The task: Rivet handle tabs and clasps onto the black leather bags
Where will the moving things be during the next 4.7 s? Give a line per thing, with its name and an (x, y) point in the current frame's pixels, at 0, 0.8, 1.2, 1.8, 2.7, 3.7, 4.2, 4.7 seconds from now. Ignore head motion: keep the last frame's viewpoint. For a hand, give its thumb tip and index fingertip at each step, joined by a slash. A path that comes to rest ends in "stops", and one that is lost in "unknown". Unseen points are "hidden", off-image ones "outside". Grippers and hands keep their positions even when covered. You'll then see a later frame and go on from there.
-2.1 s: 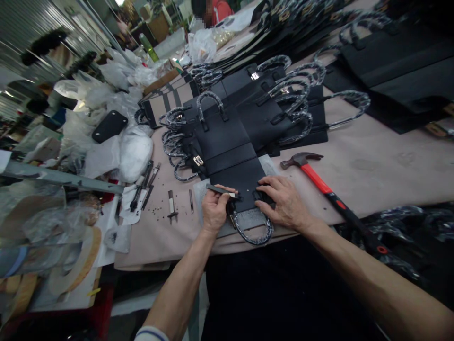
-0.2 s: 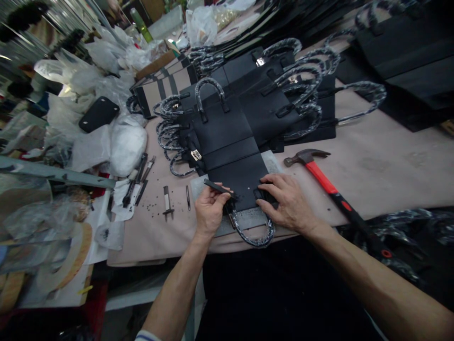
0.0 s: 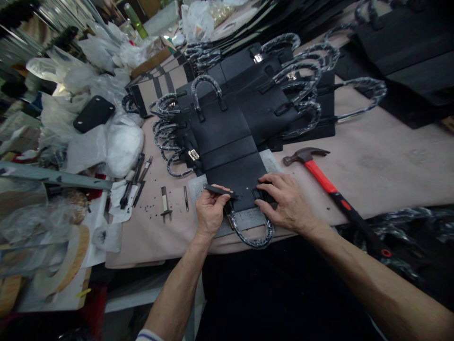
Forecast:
claw hammer with red and black handle: (325, 183) (325, 183) (325, 183) (325, 183) hidden (307, 194) (335, 182) (334, 187)
flat dark metal punch: (219, 190) (227, 191) (225, 189) (230, 192) (231, 190) (235, 194) (235, 193) (232, 196)
left hand: (230, 194)/(224, 190) (234, 195)/(234, 191) (233, 194)/(233, 192) (236, 196)/(237, 193) (236, 199)/(239, 196) (237, 200)/(240, 196) (237, 199)/(239, 191) (236, 199)/(240, 196)

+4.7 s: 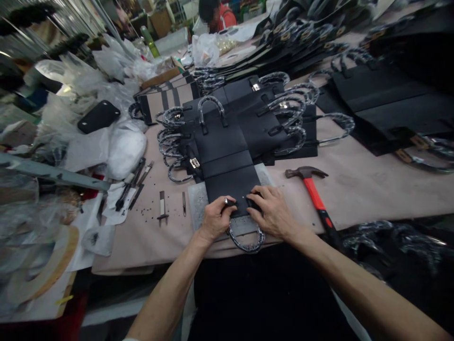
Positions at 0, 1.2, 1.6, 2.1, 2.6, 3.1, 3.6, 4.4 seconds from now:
claw hammer with red and black handle: (317, 201) (317, 201) (317, 201) (317, 201) (318, 202) (318, 191) (319, 193) (312, 196)
flat dark metal punch: (229, 203) (227, 198) (229, 196) (232, 197) (237, 196) (234, 199) (235, 196) (234, 201)
right hand: (251, 207)/(248, 197) (250, 207)/(248, 198) (250, 207)/(247, 198) (250, 207)/(248, 198) (305, 206)/(309, 194) (310, 194)/(313, 204) (288, 216)/(297, 221) (307, 197)/(313, 210)

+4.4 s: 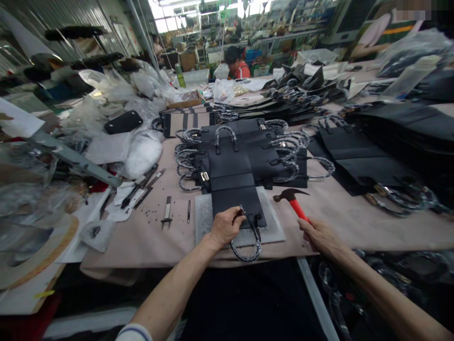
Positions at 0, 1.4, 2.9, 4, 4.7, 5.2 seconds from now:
claw hammer with red and black handle: (303, 218) (304, 222) (304, 222) (305, 231) (274, 225) (293, 209)
flat dark metal punch: (241, 210) (180, 205) (176, 213) stops
thin round metal punch: (189, 210) (189, 210) (232, 209) (241, 213) (238, 214) (240, 209)
left hand: (243, 216)/(244, 212) (183, 210)/(183, 207) (235, 207)/(236, 207) (240, 215)/(244, 214) stops
right hand: (299, 218)/(303, 230) (245, 224)/(243, 211) (245, 224)/(244, 210) (295, 226)/(297, 230) (280, 222)/(288, 231) (285, 215)/(295, 225)

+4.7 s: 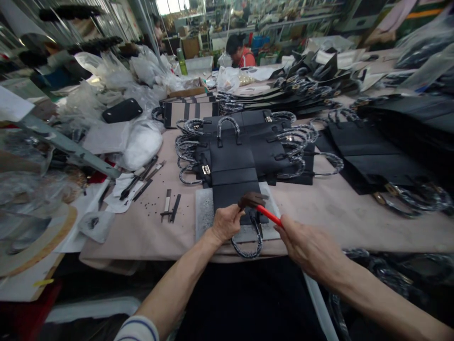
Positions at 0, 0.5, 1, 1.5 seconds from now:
claw hammer with red and black handle: (279, 223) (299, 207) (301, 213) (305, 213)
thin round metal punch: (240, 209) (242, 205) (242, 206) (228, 197)
left hand: (241, 210)/(246, 209) (241, 210)/(245, 210) (244, 209)/(247, 207) (228, 191)/(225, 197)
right hand: (287, 220)/(294, 230) (291, 212)/(300, 223) (277, 212)/(279, 202) (245, 221)/(245, 204)

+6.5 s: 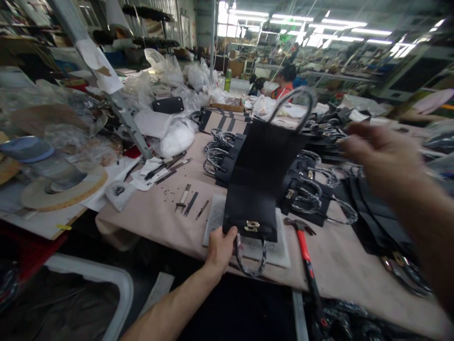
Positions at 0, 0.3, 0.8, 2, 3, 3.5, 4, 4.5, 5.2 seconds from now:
black leather bag panel with gold clasp: (257, 182) (242, 189) (244, 193) stops
two-pronged silver metal punch: (184, 197) (184, 197) (184, 197) (187, 192) (207, 201) (210, 209) (211, 210) (213, 210) (216, 215)
left hand: (238, 227)/(235, 232) (230, 228)/(224, 226) (231, 247)/(227, 246) (190, 203)/(190, 204) (218, 208)/(214, 202) (223, 213)/(220, 209) (224, 214)/(221, 210) (225, 215)/(224, 211) (226, 218)/(226, 216)
right hand: (337, 147)/(336, 135) (248, 227)/(248, 216) (252, 240)/(251, 228) (252, 238)/(253, 228) stops

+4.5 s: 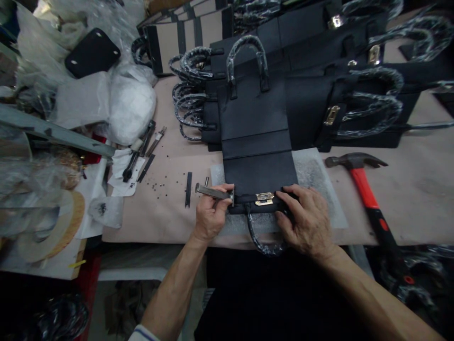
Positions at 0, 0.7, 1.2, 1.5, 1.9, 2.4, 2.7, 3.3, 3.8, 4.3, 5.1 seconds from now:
claw hammer with red and black handle: (367, 193) (367, 193) (367, 193) (367, 193) (367, 193) (367, 193) (367, 193) (396, 225) (330, 240) (322, 229) (315, 217)
two-pronged silver metal punch: (214, 192) (220, 200) (225, 200) (222, 199) (217, 201) (232, 201) (236, 195) (235, 193) (235, 196) (237, 193) (236, 198)
left hand: (230, 198)/(226, 193) (234, 202)/(232, 199) (235, 203)/(236, 197) (234, 202)/(234, 196) (234, 202)/(232, 200) (239, 204)/(242, 200) stops
right hand: (278, 211)/(278, 194) (278, 212)/(277, 193) (278, 212)/(278, 195) (279, 212)/(277, 195) (280, 212)/(278, 195) (278, 212)/(277, 195) (333, 200)/(339, 183) (374, 222)/(375, 215) (329, 253)/(347, 258) unknown

